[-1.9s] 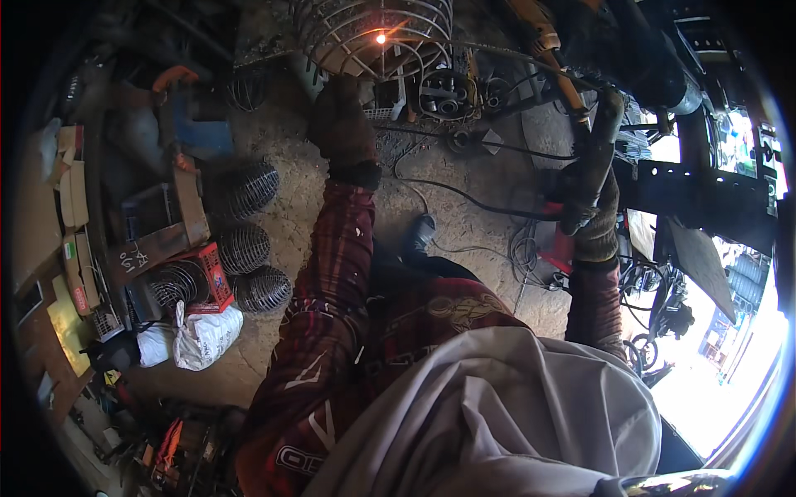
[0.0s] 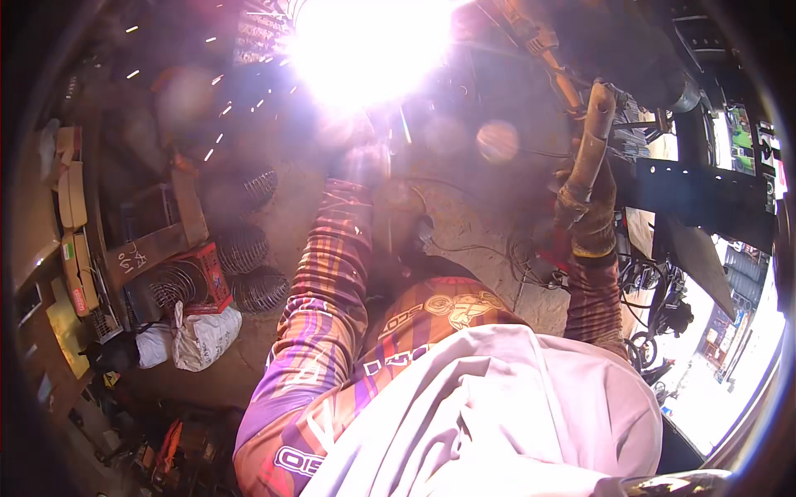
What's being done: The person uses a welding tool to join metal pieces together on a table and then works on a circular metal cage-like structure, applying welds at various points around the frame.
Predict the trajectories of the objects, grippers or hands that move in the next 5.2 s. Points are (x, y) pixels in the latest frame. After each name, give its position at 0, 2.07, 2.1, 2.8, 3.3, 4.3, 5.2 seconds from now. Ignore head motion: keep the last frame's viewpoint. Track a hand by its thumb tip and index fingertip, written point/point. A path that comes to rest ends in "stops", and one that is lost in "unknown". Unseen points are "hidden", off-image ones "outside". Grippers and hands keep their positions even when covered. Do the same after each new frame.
welding electrode holder: (590, 149) (694, 218) (696, 216) (702, 138) (671, 116) (659, 104) (659, 104)
curved metal wire cage frame: hidden (382, 25) (375, 28) (367, 16) (379, 26) (385, 36) (384, 38)
left hand: (368, 112)/(364, 99) (360, 91)/(352, 82) (360, 90)/(352, 80) (334, 92)/(341, 88) (352, 88)/(349, 82) (347, 87)/(349, 88) (346, 81)/(344, 79)
right hand: (555, 181)/(574, 141) (644, 186)/(658, 178) (649, 189)/(662, 180) (703, 129)/(711, 139) (676, 104)/(681, 116) (419, 69)/(411, 62) (424, 64)/(411, 67)

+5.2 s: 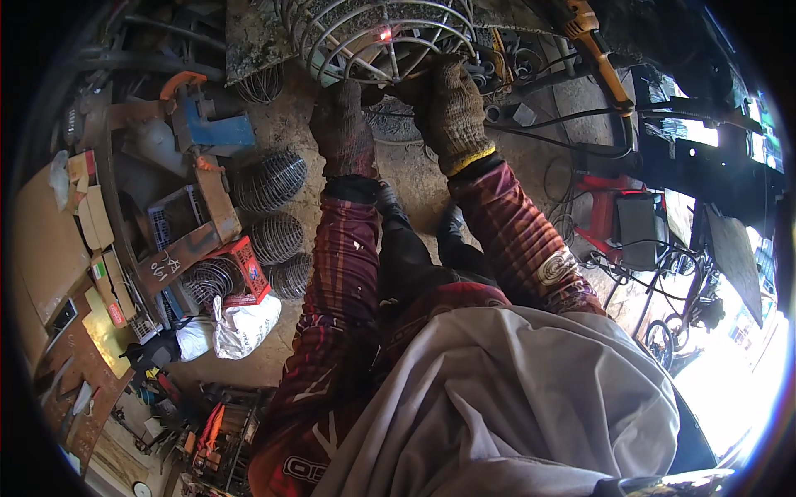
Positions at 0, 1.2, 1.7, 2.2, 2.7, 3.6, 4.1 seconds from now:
left hand: (351, 88)/(350, 84) (341, 81)/(364, 62) (339, 81)/(369, 65) (337, 80)/(379, 55) (315, 100)/(334, 75) (349, 82)/(365, 74) (357, 76)/(377, 70)
right hand: (436, 64)/(422, 64) (413, 76)/(417, 64) (410, 79)/(419, 67) (397, 81)/(414, 64) (419, 92)/(409, 62) (416, 74)/(411, 67) (451, 70)/(439, 59)

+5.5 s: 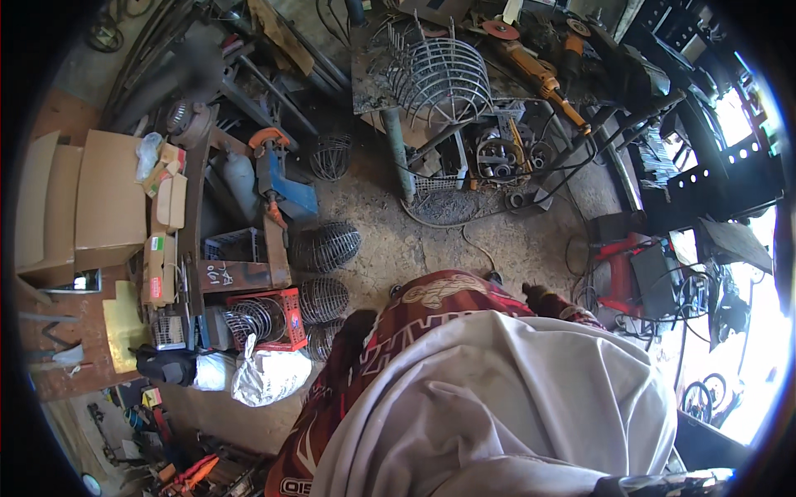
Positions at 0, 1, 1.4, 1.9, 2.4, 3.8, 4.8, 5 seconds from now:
left hand: (380, 319)/(376, 312) (318, 278)/(320, 284) (303, 229)/(303, 225) outside (426, 13)/(436, 12) (328, 14)/(331, 11) (345, 38)/(351, 42) (349, 31)/(361, 36)
right hand: (519, 295)/(522, 289) (429, 217)/(436, 226) (388, 163)/(394, 163) (403, 136)/(401, 152) (411, 152)/(417, 160) (389, 138)/(403, 156) (345, 55)/(356, 59) (352, 47)/(360, 51)

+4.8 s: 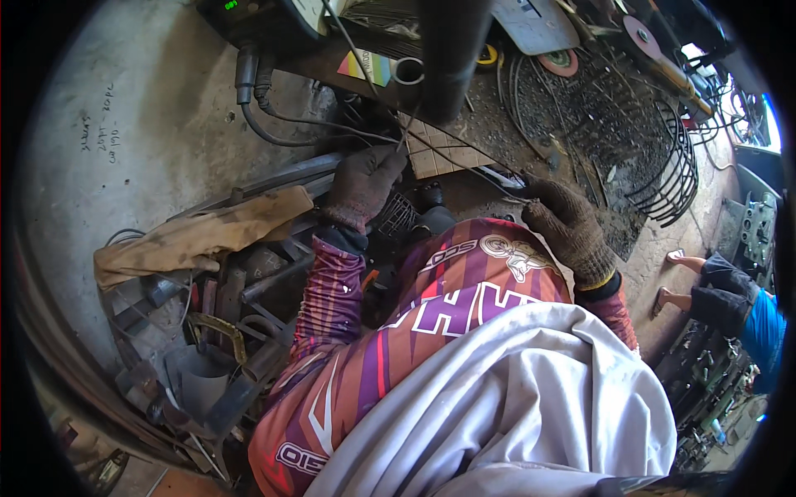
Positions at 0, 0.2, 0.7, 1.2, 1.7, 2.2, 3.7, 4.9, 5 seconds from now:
short curved metal rod: (408, 128) (417, 122) (416, 115) (444, 131) (451, 136) (456, 141) (420, 128) hidden hidden
left hand: (403, 156)/(403, 148) (408, 143)/(415, 127) (411, 132)/(420, 107) (416, 121)/(418, 131) (398, 144)/(397, 161) (402, 139)/(400, 158) (417, 160)/(427, 159) (432, 161)/(429, 148) (432, 158)/(426, 140)
right hand: (530, 211)/(528, 194) (520, 187)/(518, 177) (488, 183)/(490, 160) (486, 178)/(489, 153) (519, 185)/(517, 153) (517, 180)/(519, 147) (415, 165)/(417, 184) (433, 159)/(439, 102) (432, 158)/(435, 104)

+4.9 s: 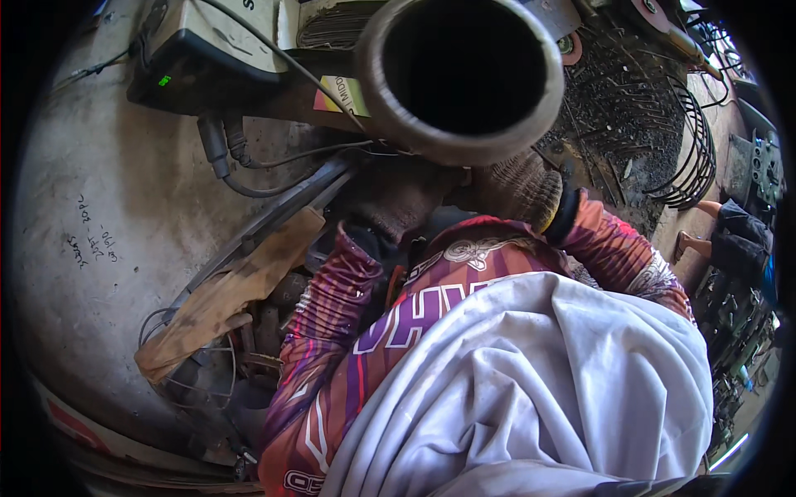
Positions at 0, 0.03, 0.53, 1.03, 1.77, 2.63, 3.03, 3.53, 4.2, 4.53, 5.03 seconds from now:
left hand: (440, 184)/(434, 167) (440, 184)/(430, 162) (436, 163)/(406, 92) (444, 157)/(437, 127) (436, 153)/(430, 124) (426, 150)/(412, 124) (426, 150)/(421, 122) (421, 161)/(407, 130) (438, 154)/(420, 124) (418, 150)/(409, 114) (434, 153)/(419, 123)
right hand: (444, 197)/(438, 134) (442, 197)/(435, 137) (414, 168)/(403, 109) (417, 149)/(409, 78) (474, 149)/(476, 97) (523, 115)/(507, 67) (498, 95)/(474, 57) (502, 81)/(459, 53) (519, 107)/(484, 75) (501, 84)/(461, 58) (497, 85)/(460, 66)

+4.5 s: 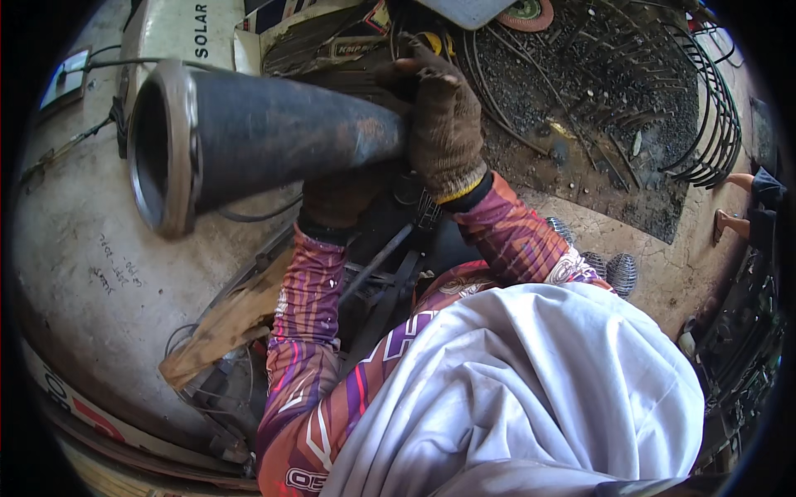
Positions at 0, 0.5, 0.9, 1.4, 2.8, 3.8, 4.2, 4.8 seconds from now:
short curved metal rod: hidden hidden hidden (426, 143) (403, 215) (414, 144) stops
left hand: (395, 159)/(375, 124) (403, 162)/(380, 134) (405, 165)/(397, 143) (400, 154)/(402, 134) (375, 191)/(384, 195) (379, 133)/(394, 119) (378, 138)/(393, 121) (388, 157)/(360, 127)
right hand: (438, 73)/(404, 56) (442, 75)/(410, 64) (440, 78)/(412, 64) (460, 134)/(453, 118) (422, 215)/(414, 202) (432, 132)/(426, 129) (433, 132)/(428, 125) (436, 126)/(431, 120)

